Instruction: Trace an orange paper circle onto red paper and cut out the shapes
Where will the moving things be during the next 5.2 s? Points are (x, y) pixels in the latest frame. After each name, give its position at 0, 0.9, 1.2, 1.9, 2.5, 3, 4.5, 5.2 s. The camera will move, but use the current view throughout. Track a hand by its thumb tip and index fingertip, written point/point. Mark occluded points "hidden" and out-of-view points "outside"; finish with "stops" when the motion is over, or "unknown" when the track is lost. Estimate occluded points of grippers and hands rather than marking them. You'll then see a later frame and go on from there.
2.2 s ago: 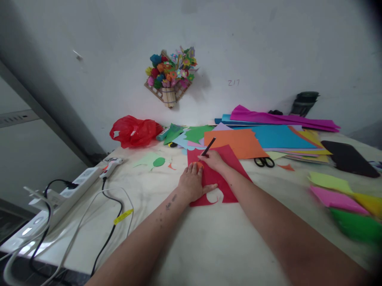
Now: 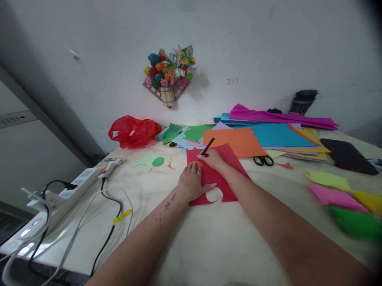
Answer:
black pencil: (208, 147) (210, 146) (210, 145) (209, 145) (209, 146) (208, 147) (216, 146) (214, 153)
left hand: (216, 184)/(200, 167) (216, 184)/(201, 166) (216, 183)/(201, 166) (216, 184)/(200, 166) (215, 183)/(200, 166) (215, 184)/(201, 166) (192, 169)/(194, 160) (193, 170)/(193, 159)
right hand: (197, 156)/(199, 157) (201, 156)/(201, 158) (202, 156)/(202, 158) (202, 157)/(202, 158) (202, 158)/(202, 159) (202, 160)/(200, 160) (202, 154)/(203, 157) (201, 165)/(202, 165)

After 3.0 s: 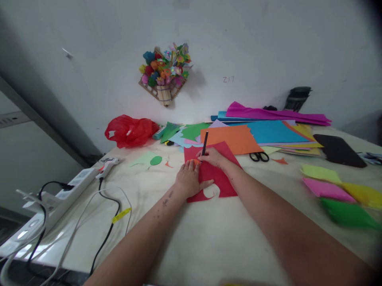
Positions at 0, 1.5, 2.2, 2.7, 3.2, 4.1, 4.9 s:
black pencil: (205, 145) (213, 143) (210, 150) (209, 151) (209, 152) (213, 148) (204, 152)
left hand: (212, 181)/(198, 164) (190, 167)/(192, 158) (190, 168)/(191, 157) (190, 168)/(191, 157) (191, 168)/(192, 157) (190, 168)/(192, 158) (191, 176)/(191, 158)
right hand: (199, 158)/(197, 158) (199, 152)/(200, 155) (199, 163)/(200, 163) (198, 164)/(199, 164) (198, 164)/(200, 163) (201, 160)/(202, 160) (193, 165)/(192, 164)

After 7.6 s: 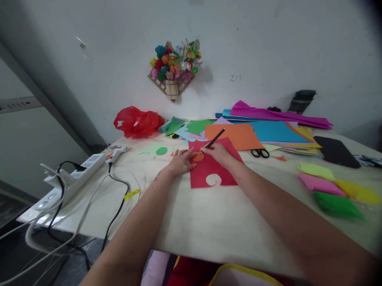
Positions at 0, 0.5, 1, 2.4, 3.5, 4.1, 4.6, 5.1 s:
black pencil: (215, 139) (206, 142) (203, 145) stops
left hand: (195, 166)/(196, 148) (196, 166)/(192, 146) (195, 166)/(191, 146) (193, 166)/(189, 146) (194, 166)/(191, 145) (194, 164)/(190, 145) (195, 158)/(190, 144) (192, 158)/(183, 144)
right hand: (202, 149)/(201, 150) (194, 152)/(194, 153) (191, 153)/(191, 154) (192, 153)/(192, 155) (195, 153)/(194, 154) (192, 151)/(193, 153) stops

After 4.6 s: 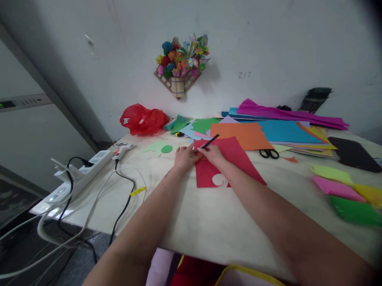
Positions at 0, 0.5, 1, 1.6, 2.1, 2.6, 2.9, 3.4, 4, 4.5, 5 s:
right hand: (198, 149)/(198, 151) (197, 149)/(199, 151) (197, 149)/(198, 151) (196, 149)/(199, 152) (197, 150)/(199, 152) (197, 149)/(199, 152) (200, 146)/(201, 150) (203, 143)/(204, 146) (198, 144)/(200, 146) (197, 146)/(199, 146) (196, 147)/(199, 147)

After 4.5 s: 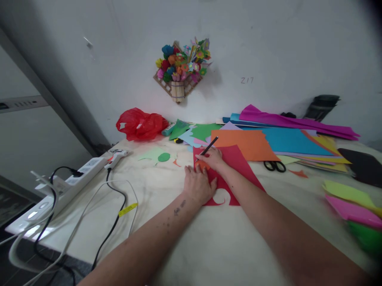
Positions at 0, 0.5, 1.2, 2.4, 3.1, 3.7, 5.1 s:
black pencil: (209, 147) (208, 147) (209, 146) (214, 145) (223, 143) (238, 145) (243, 146)
orange paper circle: (202, 165) (202, 165) (202, 165) (202, 165) (202, 165) (203, 164) (213, 161)
left hand: (216, 179)/(205, 169) (216, 179)/(205, 170) (216, 178)/(205, 169) (217, 178)/(205, 169) (216, 178)/(205, 168) (217, 178)/(208, 166) (227, 174)/(220, 162)
right hand: (197, 156)/(199, 155) (196, 156)/(198, 156) (197, 155)/(200, 154) (202, 153)/(203, 155) (208, 148)/(208, 150) (223, 147)/(222, 151) (228, 146)/(227, 149)

